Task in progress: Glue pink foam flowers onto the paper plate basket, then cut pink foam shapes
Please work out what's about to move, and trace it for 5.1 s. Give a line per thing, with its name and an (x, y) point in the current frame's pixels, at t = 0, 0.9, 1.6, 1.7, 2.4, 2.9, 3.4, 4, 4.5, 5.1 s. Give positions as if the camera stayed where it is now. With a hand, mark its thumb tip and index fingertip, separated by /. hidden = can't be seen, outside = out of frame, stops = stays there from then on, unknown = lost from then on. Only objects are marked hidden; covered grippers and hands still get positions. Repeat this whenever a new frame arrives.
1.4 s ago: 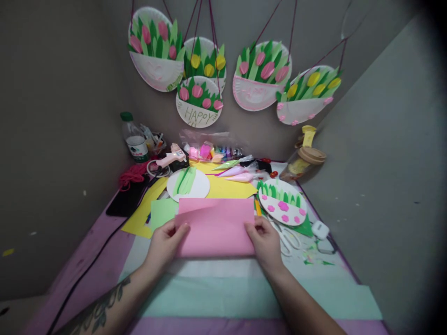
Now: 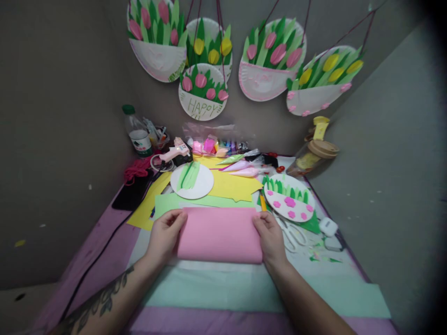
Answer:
pink foam sheet: (220, 235) (218, 234) (219, 234) (219, 236) (218, 207) (218, 183) (223, 184) (223, 184) (225, 186) (228, 184)
left hand: (187, 214)/(186, 214) (187, 214)/(185, 214) (190, 215)/(187, 212) (196, 220)/(191, 213) (191, 193)/(186, 190) (189, 168)/(183, 162) (195, 170)/(188, 166) (194, 169)/(188, 165) (194, 170)/(189, 168) (190, 169)/(182, 169)
right hand: (253, 217)/(256, 221) (252, 216)/(254, 209) (252, 216)/(253, 225) (252, 216)/(252, 226) (259, 198)/(259, 202) (263, 174)/(263, 180) (263, 173)/(265, 181) (265, 173)/(269, 174) stops

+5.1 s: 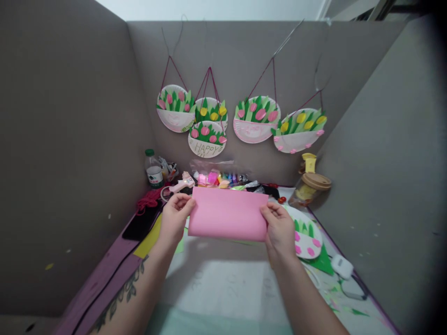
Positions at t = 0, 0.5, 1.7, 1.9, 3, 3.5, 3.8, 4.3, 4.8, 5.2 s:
pink foam sheet: (228, 214) (229, 214) (228, 213) (228, 214) (230, 278) (230, 280) (230, 280) (230, 280) (229, 283) (223, 283)
left hand: (196, 200)/(189, 200) (196, 201)/(191, 203) (193, 201)/(190, 209) (192, 200)/(188, 210) (195, 267)/(193, 266) (199, 270)/(212, 260) (194, 268)/(200, 255) (191, 275)/(204, 261) (220, 273)/(221, 262) (214, 275)/(226, 262)
right hand: (262, 206)/(265, 205) (263, 206)/(266, 205) (264, 206)/(267, 206) (263, 206)/(267, 206) (256, 257)/(262, 256) (256, 258)/(258, 258) (256, 258)/(256, 259) (255, 259)/(255, 260) (244, 255)/(238, 259) (228, 294)/(228, 265)

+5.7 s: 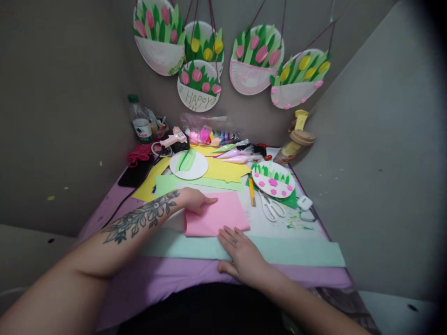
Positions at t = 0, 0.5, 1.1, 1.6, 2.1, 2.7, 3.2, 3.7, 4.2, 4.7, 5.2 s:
pink foam sheet: (216, 215) (217, 212) (216, 212) (215, 211) (209, 186) stops
left hand: (203, 212)/(218, 199) (194, 220)/(214, 196) (196, 220)/(211, 209) (198, 239)/(207, 223) (206, 222)/(209, 202) (192, 221)/(189, 206) (189, 219)/(189, 205) (215, 216)/(214, 199) (196, 221)/(199, 204) (192, 222)/(186, 204) (188, 219)/(185, 206)
right hand: (215, 269)/(216, 236) (176, 276)/(180, 238) (251, 239)/(250, 221) (241, 214)/(244, 214) (221, 200)/(217, 191) (230, 206)/(229, 196) (212, 210)/(206, 202) (235, 205)/(229, 196) (219, 208)/(214, 199) (221, 210)/(213, 199) (300, 171)/(296, 172)

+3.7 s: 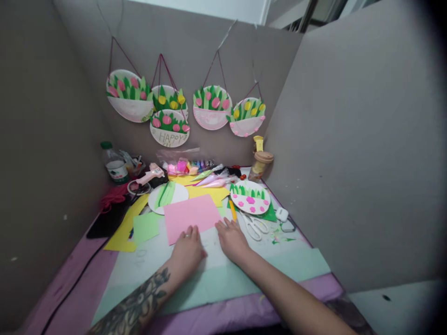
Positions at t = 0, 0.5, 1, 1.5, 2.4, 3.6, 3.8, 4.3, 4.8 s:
paper plate basket with pink flowers and green leaves: (250, 197) (250, 197) (250, 197) (250, 197) (245, 198) (192, 175) stops
left hand: (202, 251)/(200, 231) (183, 262)/(184, 240) (178, 264)/(170, 245) (174, 262)/(169, 247) (171, 265)/(168, 249) (168, 268)/(168, 250) (173, 262)/(174, 245) (178, 265)/(181, 246) (189, 256)/(194, 239)
right hand: (221, 234)/(215, 225) (205, 241)/(200, 232) (207, 243)/(198, 231) (271, 187)/(269, 188) (256, 194)/(263, 193) (205, 163)/(205, 163) (200, 203)/(193, 200) (205, 244)/(202, 229) (209, 245)/(199, 233)

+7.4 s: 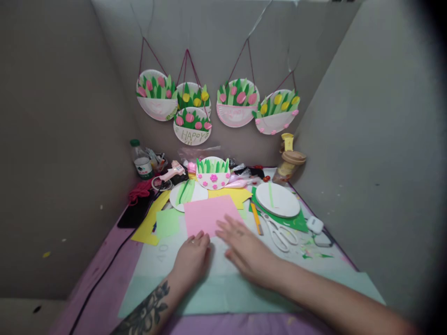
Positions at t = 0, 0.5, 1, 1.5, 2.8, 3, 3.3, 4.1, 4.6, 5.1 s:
yellow utility knife: (256, 218) (256, 218) (256, 218) (256, 214) (250, 224) (252, 222) (251, 221) (249, 224) (247, 228) (245, 230)
left hand: (204, 249)/(209, 238) (201, 255)/(209, 243) (208, 242)/(214, 232) (223, 228)/(227, 223) (224, 228)/(231, 224) (225, 228)/(231, 224) (224, 228)/(231, 224) (225, 227)/(231, 223) (225, 226)/(230, 221) (220, 223)/(225, 220)
right hand: (218, 258)/(211, 236) (219, 253)/(212, 236) (237, 229)/(236, 216) (262, 221)/(259, 214) (259, 225)/(250, 219) (262, 224)/(253, 218) (261, 223)/(252, 219) (256, 224)/(247, 221) (255, 228)/(246, 224) (249, 229)/(240, 226)

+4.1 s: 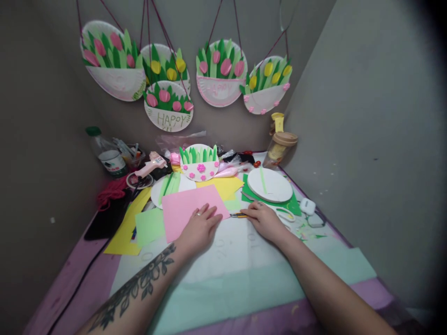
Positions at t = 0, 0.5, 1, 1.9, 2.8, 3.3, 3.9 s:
yellow utility knife: (243, 216) (241, 221) (239, 223) (235, 223) (242, 216) (245, 215) (246, 213)
left hand: (217, 223)/(223, 217) (217, 223)/(222, 216) (212, 220)/(217, 215) (208, 214)/(215, 213) (173, 231)/(186, 226) (172, 234)/(184, 229) (176, 235)/(187, 231)
right hand: (250, 215)/(240, 212) (249, 220)/(239, 216) (243, 222)/(233, 219) (237, 224)/(229, 222) (249, 218)/(241, 215) (253, 216)/(246, 214) (253, 214)/(247, 213)

